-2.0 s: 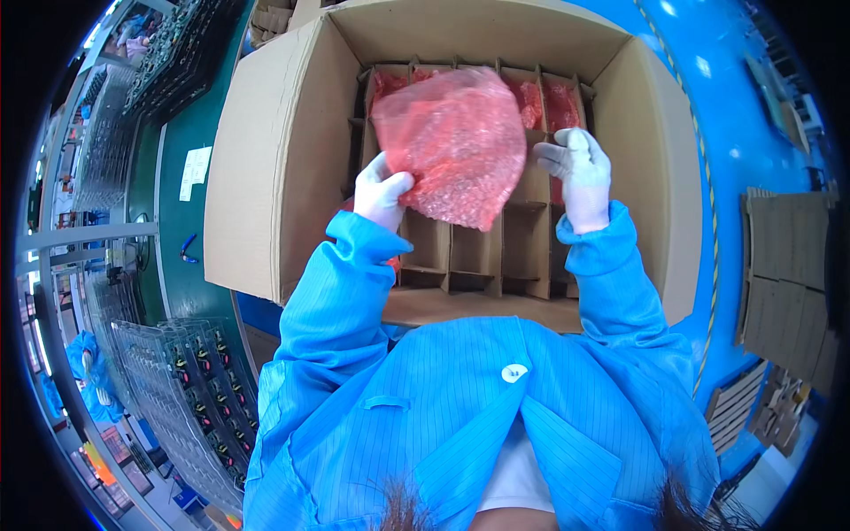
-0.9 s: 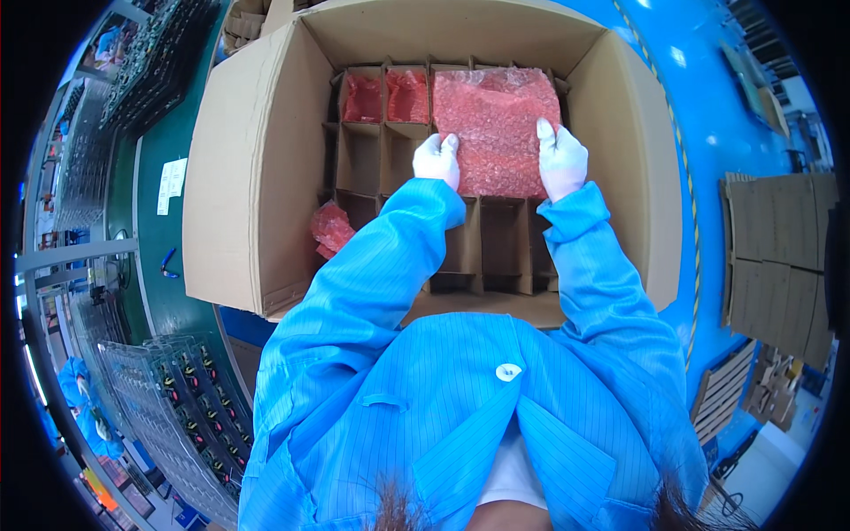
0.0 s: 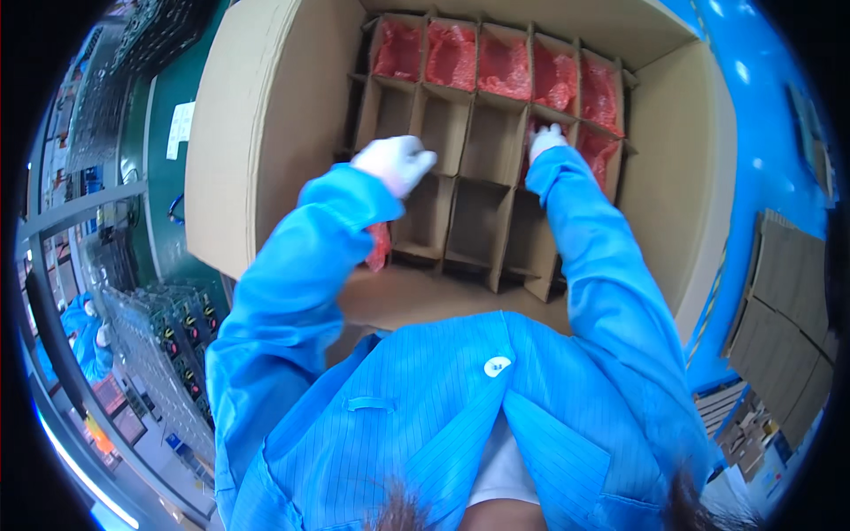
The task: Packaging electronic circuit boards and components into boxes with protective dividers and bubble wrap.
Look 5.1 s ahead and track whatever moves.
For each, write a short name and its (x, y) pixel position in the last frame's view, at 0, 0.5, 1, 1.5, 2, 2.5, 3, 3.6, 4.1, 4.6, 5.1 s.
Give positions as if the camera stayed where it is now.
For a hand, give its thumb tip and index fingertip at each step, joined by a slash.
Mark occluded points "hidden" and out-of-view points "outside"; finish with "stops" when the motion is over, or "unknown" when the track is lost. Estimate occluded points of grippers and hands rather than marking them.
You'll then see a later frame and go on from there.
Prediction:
pink bubble wrap sheet: (538, 130) (524, 192) (524, 192) (524, 192) (524, 192) (524, 192) (524, 192) hidden hidden hidden hidden
pink bubble wrap sheet: (379, 246) (357, 216) (462, 155) (460, 161) (484, 112) (507, 145) (498, 114) (495, 147) hidden hidden hidden
left hand: (427, 161)/(413, 161) (342, 205)/(326, 199) (345, 143)/(358, 126) (440, 186)/(450, 157) (381, 154)/(400, 139) (454, 156)/(454, 139) (461, 136)/(454, 136) (233, 304)/(232, 281) (389, 446)/(390, 438) (388, 483)/(385, 499) (397, 462)/(384, 462)
right hand: (532, 140)/(539, 134) (561, 134)/(568, 128) (473, 171)/(466, 147) (473, 190)/(486, 163) (579, 143)/(567, 117) (590, 132)/(584, 120) (485, 138)/(486, 111) (488, 118)/(488, 108) (275, 309)/(263, 293) (349, 496)/(344, 495) (359, 441)/(349, 447)

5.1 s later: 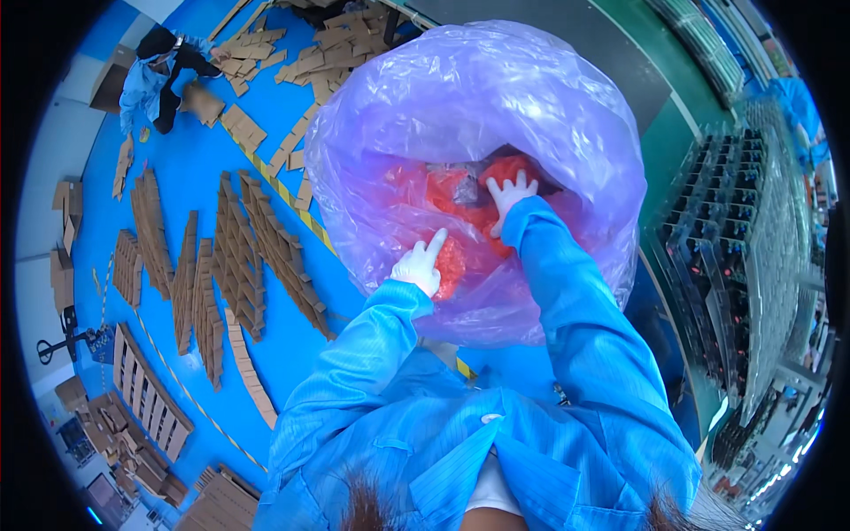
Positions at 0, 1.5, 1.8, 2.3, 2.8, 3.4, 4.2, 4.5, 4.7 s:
pink bubble wrap sheet: hidden (628, 304) (677, 471) outside outside outside (622, 525) (610, 529) (606, 529)
pink bubble wrap sheet: hidden (518, 303) (605, 419) (588, 528) (587, 501) stops
pink bubble wrap sheet: hidden (573, 373) (600, 488) outside outside stops
left hand: (430, 270)/(439, 233) (578, 333)/(594, 279) (648, 485)/(665, 461) outside outside (627, 530)/(625, 527) (631, 520)/(632, 517) (619, 528)/(619, 527) (619, 526)/(617, 524)
right hand: (499, 228)/(494, 181) (634, 368)/(630, 334) (647, 498)/(659, 474) outside outside outside outside outside outside

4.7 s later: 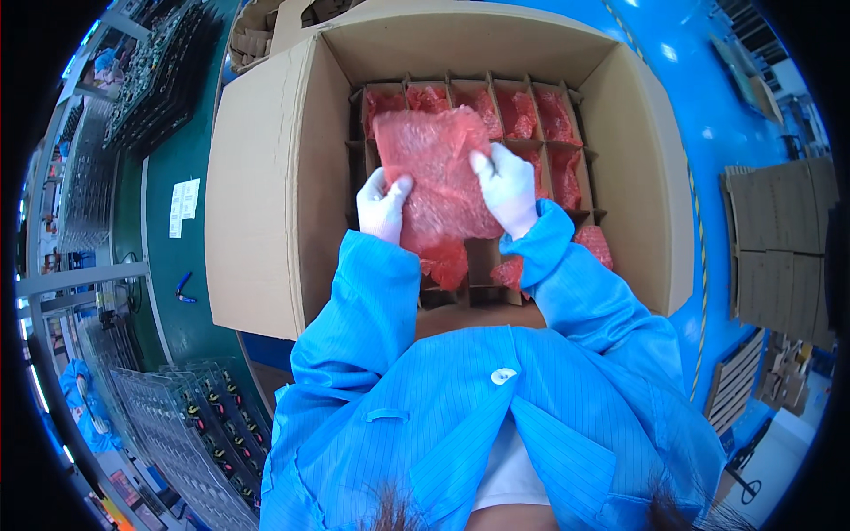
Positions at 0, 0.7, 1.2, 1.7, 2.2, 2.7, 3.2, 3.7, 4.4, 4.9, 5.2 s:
pink bubble wrap sheet: (436, 175) (424, 155) (421, 167) (425, 187) stops
pink bubble wrap sheet: (445, 264) (445, 264) (445, 264) (441, 249) (461, 164) (432, 189) (435, 164) (462, 158) (440, 173) (439, 148) (422, 158)
left hand: (404, 180)/(407, 172) (395, 173)/(394, 172) (412, 196)/(400, 199) (413, 250)/(408, 232) (407, 187)/(410, 183) (384, 184)/(383, 168) (389, 185)/(391, 177) (379, 178)/(379, 173) (380, 172)/(385, 168) (386, 172)/(398, 168) (370, 172)/(376, 174)
right hand: (472, 162)/(482, 154) (470, 137)/(476, 139) (426, 192)/(426, 174) (448, 193)/(445, 172) (489, 170)/(491, 158) (502, 153)/(504, 123) (479, 134)/(477, 123) (473, 136)/(474, 131) (478, 145)/(468, 136) (494, 123)/(487, 120) (476, 143)/(484, 138)

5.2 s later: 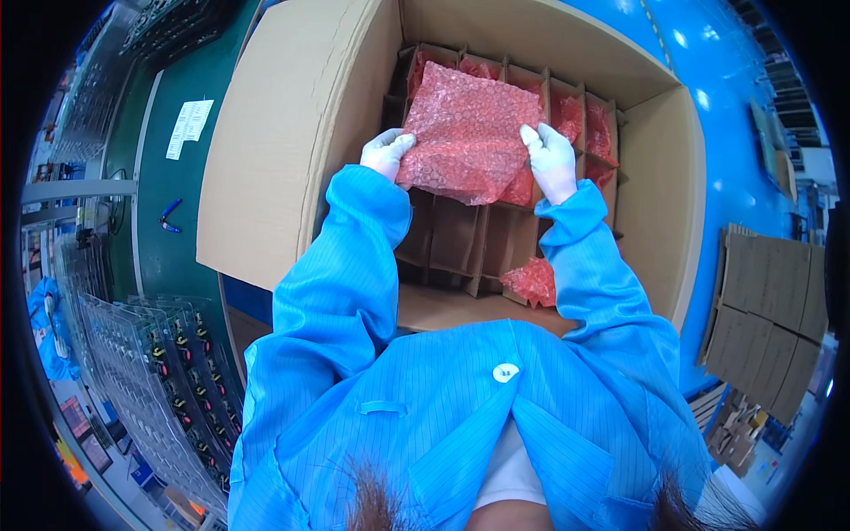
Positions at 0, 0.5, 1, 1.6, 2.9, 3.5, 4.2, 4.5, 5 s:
pink bubble wrap sheet: (467, 133) (486, 87) (521, 89) (432, 139) (426, 143) stops
pink bubble wrap sheet: (531, 281) (531, 281) (531, 281) (531, 281) (537, 279) (581, 187) (477, 151) (494, 135) (556, 124)
left hand: (409, 133)/(412, 136) (441, 128)/(448, 138) (415, 141)/(414, 148) (390, 159)/(390, 157) (513, 227)/(510, 224) (492, 207)/(493, 195) (449, 147)/(461, 137) (420, 135)/(433, 132) (394, 131)/(398, 129)
right hand: (525, 134)/(531, 131) (553, 120)/(542, 105) (577, 116)/(566, 108) (479, 119)/(485, 97) (571, 281)/(574, 266) (630, 165)/(620, 155) (566, 163)/(555, 140) (540, 170)/(543, 153) (583, 170)/(589, 160)

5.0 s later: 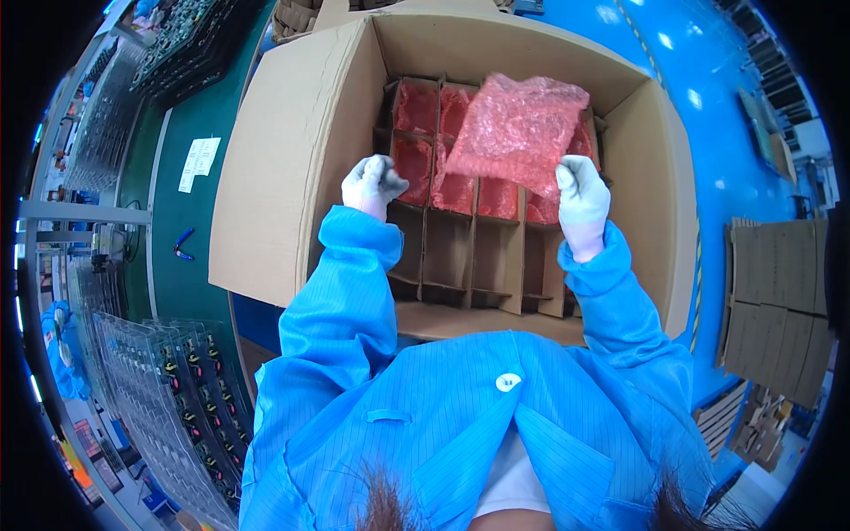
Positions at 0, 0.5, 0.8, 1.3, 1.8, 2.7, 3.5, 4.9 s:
pink bubble wrap sheet: (518, 133) (435, 140) (452, 156) (407, 234) (407, 217) stops
pink bubble wrap sheet: (574, 254) (574, 254) (574, 254) (574, 254) (574, 254) (589, 257) (481, 234) (449, 250)
left hand: (380, 158)/(385, 156) (395, 134)/(392, 127) (410, 157)/(410, 140) (375, 249)/(374, 244) (375, 227)/(369, 217) (534, 239)/(522, 203) (426, 242)/(431, 227) (418, 261)/(419, 257)
right hand: (553, 174)/(558, 163) (530, 205)/(540, 180) (485, 152)/(485, 143) (410, 238)/(414, 214) (404, 241)/(404, 235) (593, 242)/(588, 217) (530, 177)/(519, 168) (455, 249)/(454, 228)

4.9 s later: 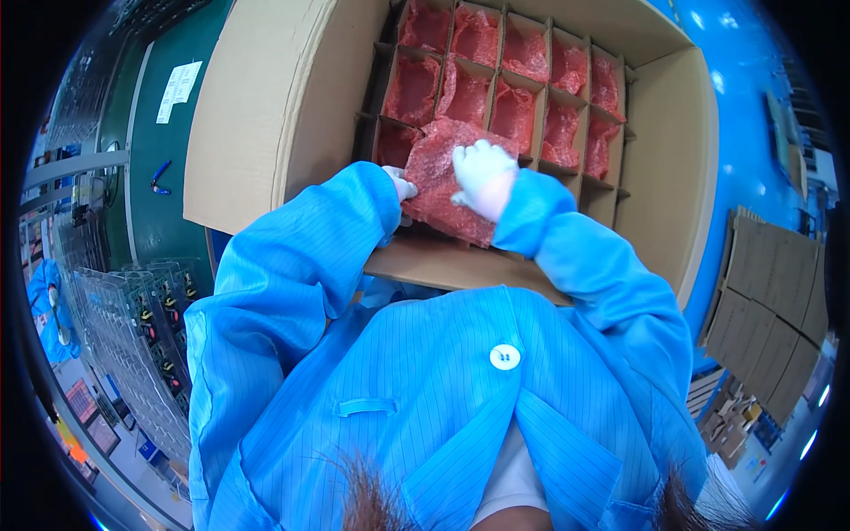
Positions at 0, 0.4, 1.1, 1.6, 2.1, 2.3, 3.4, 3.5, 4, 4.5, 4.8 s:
pink bubble wrap sheet: (452, 179) (445, 170) (468, 193) (507, 170) (522, 183) (502, 149) (448, 175) (444, 166) (456, 152) hidden hidden
left hand: (414, 189)/(416, 184) (417, 166)/(412, 164) (283, 365)/(286, 353) (291, 338)/(288, 319) (504, 133)/(494, 118) (464, 111)/(462, 103) (404, 203)/(401, 194) (407, 201)/(408, 189) (438, 154)/(429, 149) (251, 308)/(254, 291) (365, 398)/(365, 389)
right hand: (459, 178)/(460, 155) (438, 172)/(457, 161) (444, 126)/(438, 121) (508, 139)/(513, 107) (518, 125)/(530, 107) (565, 130)/(564, 121) (454, 192)/(448, 156) (445, 183)/(442, 151) (449, 163)/(456, 156) (436, 125)/(427, 109) (253, 284)/(235, 270)

